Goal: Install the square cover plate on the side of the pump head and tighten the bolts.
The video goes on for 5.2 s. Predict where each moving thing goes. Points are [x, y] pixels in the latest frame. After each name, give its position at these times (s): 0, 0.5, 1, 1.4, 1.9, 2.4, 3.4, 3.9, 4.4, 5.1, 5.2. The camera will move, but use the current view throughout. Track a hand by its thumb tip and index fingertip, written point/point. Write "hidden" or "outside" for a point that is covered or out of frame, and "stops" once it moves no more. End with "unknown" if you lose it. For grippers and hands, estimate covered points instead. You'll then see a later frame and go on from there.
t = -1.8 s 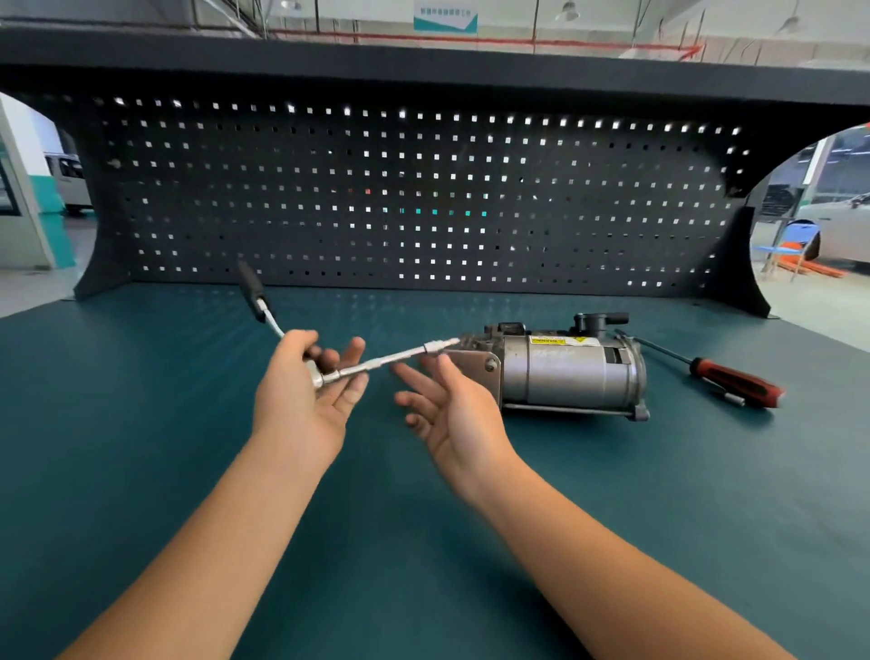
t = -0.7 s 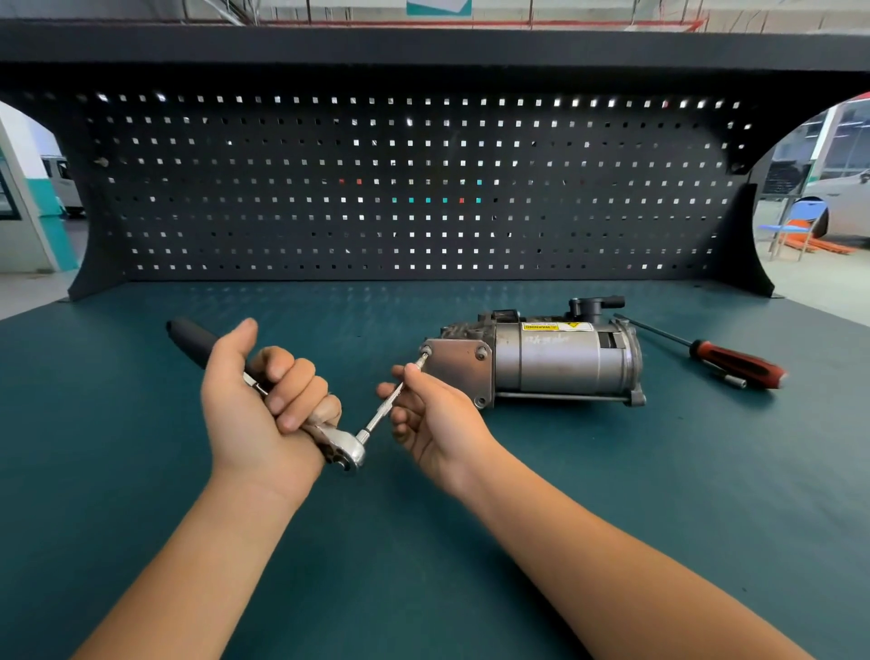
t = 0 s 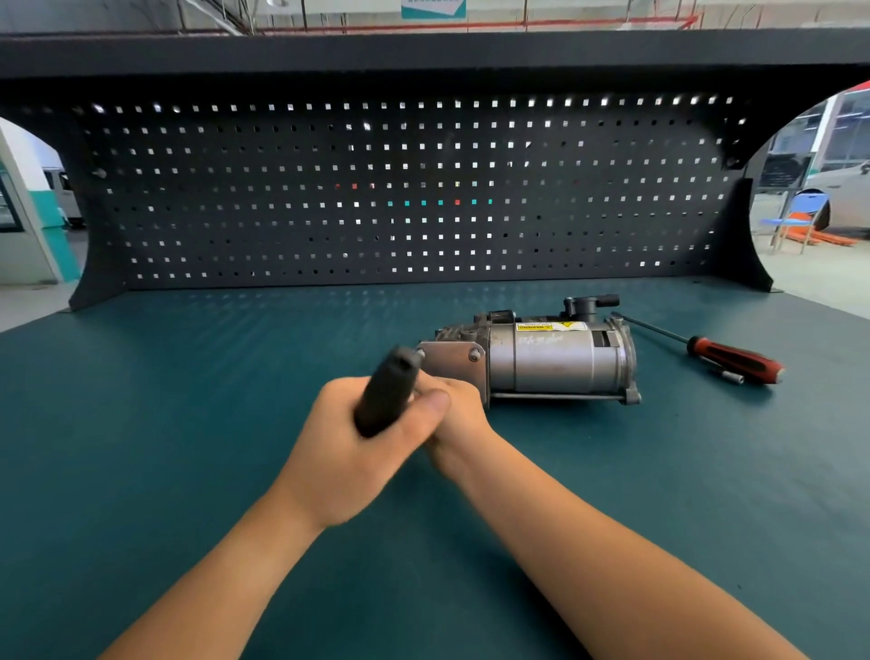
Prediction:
ratchet wrench with black handle and extension: [381, 401] [275, 386] [285, 395] [449, 474] [282, 402] [337, 393] [311, 391] [279, 393] [260, 382] stops
square metal cover plate: [453, 366] [453, 366] [453, 366] [453, 366] [453, 366] [453, 366] [453, 366] [453, 366] [437, 374] stops
left hand: [435, 396]/[381, 447] [268, 308]/[278, 392] [256, 312]/[289, 400] [480, 476]/[439, 489] [251, 325]/[284, 393] [384, 351]/[373, 427] [396, 425]/[412, 412] [369, 386]/[389, 392] [353, 392]/[386, 385] [356, 403]/[386, 394] [355, 403]/[385, 392]
right hand: [391, 371]/[401, 391] [395, 359]/[388, 384] [402, 363]/[389, 386] [387, 368]/[390, 392] [393, 361]/[387, 378] [403, 365]/[403, 379] [397, 352]/[398, 378] [395, 355]/[389, 371] [440, 387]/[439, 408] [444, 396]/[461, 422] [431, 403]/[443, 428]

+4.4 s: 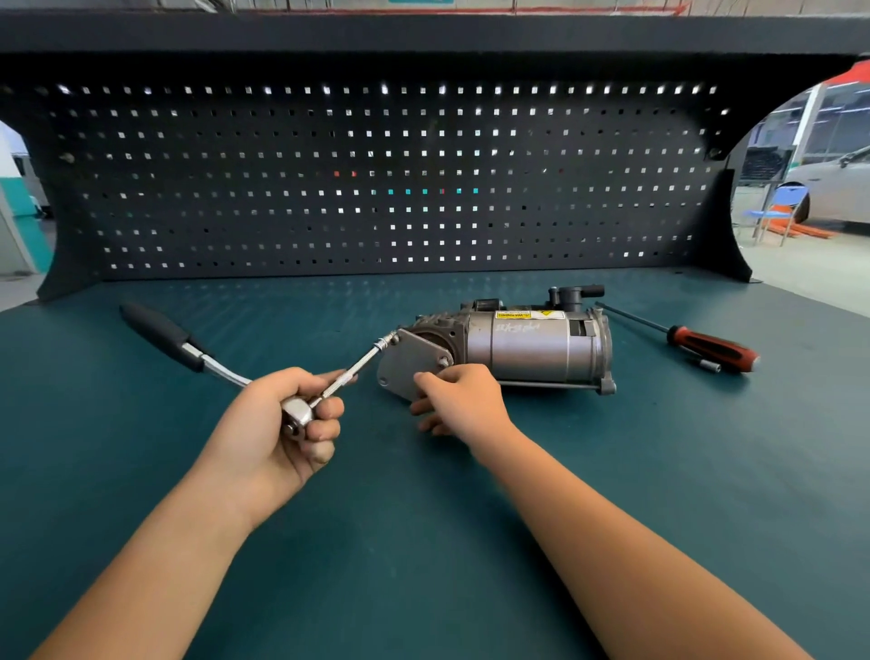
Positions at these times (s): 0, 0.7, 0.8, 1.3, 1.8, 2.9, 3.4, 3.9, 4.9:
ratchet wrench with black handle and extension: [228, 374] [237, 374] [236, 373] [239, 375] [257, 369] [249, 382] [424, 444] [272, 371] [419, 446]
square metal cover plate: [413, 365] [413, 367] [412, 366] [417, 343] stops
left hand: [327, 384]/[361, 376] [331, 395]/[361, 385] [330, 395]/[361, 384] [329, 397]/[362, 383] [337, 405]/[370, 381] [344, 377]/[372, 375] [382, 404]/[383, 349] [354, 385]/[373, 368] [374, 406]/[387, 348]
right hand: [419, 378]/[418, 399] [423, 387]/[441, 413] [410, 394]/[422, 419] [391, 378]/[380, 399] [379, 358]/[366, 380] [374, 338]/[372, 364] [368, 343]/[370, 369] [371, 333]/[374, 370] [365, 338]/[364, 368]

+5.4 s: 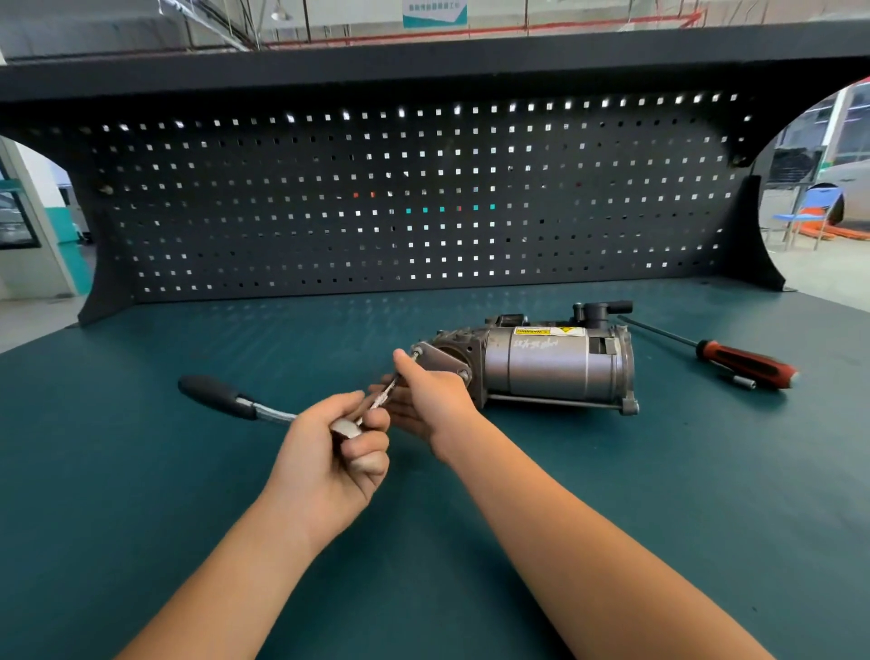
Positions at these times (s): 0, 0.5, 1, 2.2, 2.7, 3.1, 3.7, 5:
ratchet wrench with black handle and extension: [272, 414] [371, 396] [430, 472] [276, 419] [320, 388] [249, 404] [255, 408] [368, 518]
square metal cover plate: [439, 362] [439, 362] [439, 362] [439, 362] [439, 362] [430, 377] stops
left hand: [365, 395]/[381, 396] [402, 409]/[416, 403] [384, 426]/[396, 370] [363, 389]/[400, 398] [376, 415]/[404, 412] [342, 406]/[373, 401] [345, 411]/[358, 411] [328, 489]/[332, 478]
right hand: [387, 356]/[380, 382] [392, 358]/[388, 374] [385, 357]/[394, 382] [391, 354]/[379, 372] [393, 355]/[389, 382] [437, 398]/[440, 413] [443, 397]/[476, 401] [500, 427]/[503, 429]

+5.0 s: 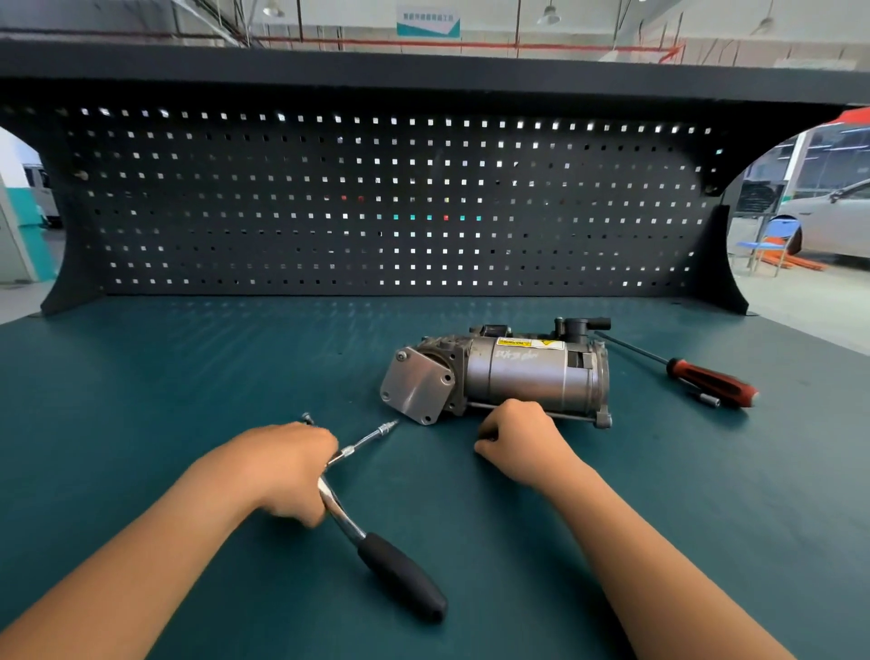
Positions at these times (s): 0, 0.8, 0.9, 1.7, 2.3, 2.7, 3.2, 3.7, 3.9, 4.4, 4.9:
ratchet wrench with black handle and extension: [347, 524] [325, 511] stops
square metal cover plate: [417, 385] [417, 385] [422, 390] [436, 380] [436, 379] [437, 379] [434, 379] stops
small silver bolt: [446, 380] [446, 380] [446, 380] [452, 361] [454, 360] [452, 357] [451, 354] hidden hidden hidden hidden
left hand: [305, 494]/[309, 483] [380, 401]/[391, 315] [396, 409]/[417, 317] [430, 407]/[421, 326] [430, 407]/[419, 325] stops
right hand: [480, 435]/[482, 438] [461, 434]/[473, 435] [456, 419]/[473, 432] [449, 366]/[453, 356] [453, 364]/[455, 350] [447, 355]/[451, 363] [448, 347]/[450, 368] [451, 351]/[450, 387] [449, 351]/[444, 390] [446, 350]/[451, 384] [452, 352]/[440, 385]

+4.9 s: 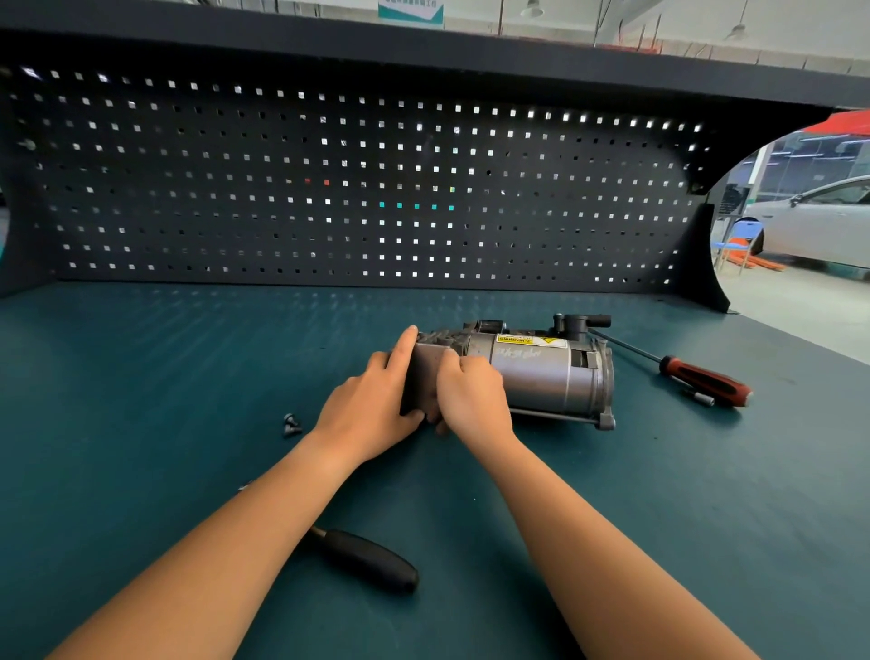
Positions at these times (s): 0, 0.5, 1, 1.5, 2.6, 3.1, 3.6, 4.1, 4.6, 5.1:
ratchet wrench with black handle and extension: [318, 532] [318, 532] [318, 532] [318, 532] [318, 532] [225, 381] [274, 424] [299, 440] [299, 443] [375, 340]
left hand: [419, 403]/[408, 317] [419, 405]/[408, 319] [419, 404]/[408, 318] [425, 402]/[427, 318] [368, 573]/[396, 519] [233, 297]/[237, 343] [240, 325]/[251, 380] [279, 343]/[284, 402] [275, 344]/[292, 394] [430, 271]/[385, 331]
right hand: [449, 350]/[436, 385] [452, 341]/[445, 377] [437, 334]/[443, 389] [438, 338]/[446, 389] [437, 359]/[456, 361] [387, 419]/[383, 466] [431, 372]/[417, 370] [436, 366]/[421, 368] [433, 366]/[417, 373] [424, 356]/[413, 387]

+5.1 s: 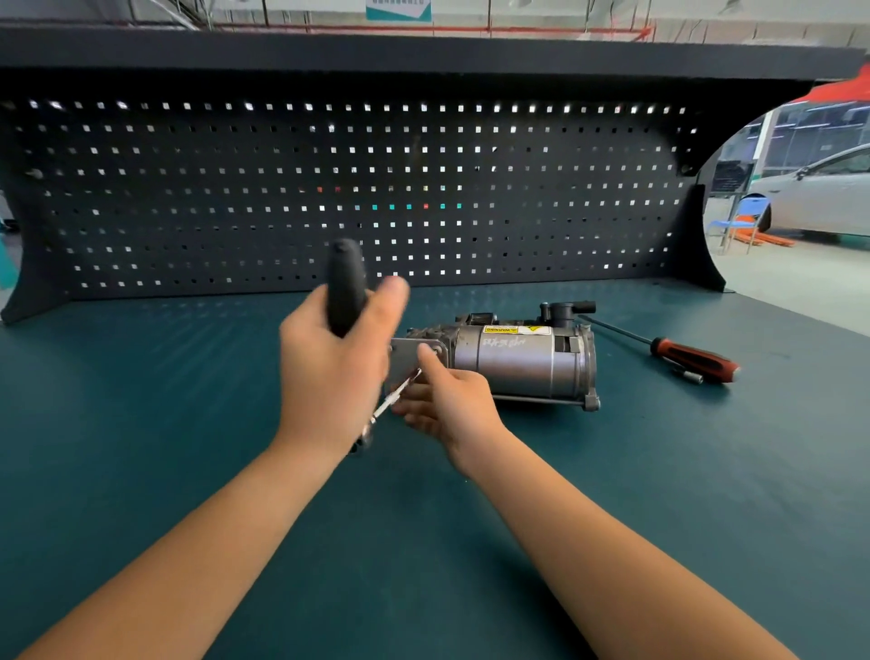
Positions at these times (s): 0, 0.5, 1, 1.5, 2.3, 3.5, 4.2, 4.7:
ratchet wrench with black handle and extension: [349, 333] [291, 386] [317, 408] [449, 472] [473, 477] [294, 410] [298, 416] [435, 441]
left hand: [401, 270]/[363, 327] [243, 291]/[281, 328] [424, 428]/[421, 395] [409, 412]/[421, 362] [426, 426]/[440, 379] [390, 386]/[426, 399] [391, 383]/[434, 404] [406, 414]/[400, 411]
right hand: [413, 350]/[404, 379] [408, 354]/[403, 374] [418, 351]/[402, 375] [418, 355]/[410, 380] [419, 354]/[404, 380] [417, 358]/[408, 372] [418, 359]/[402, 381] [410, 361]/[408, 396]

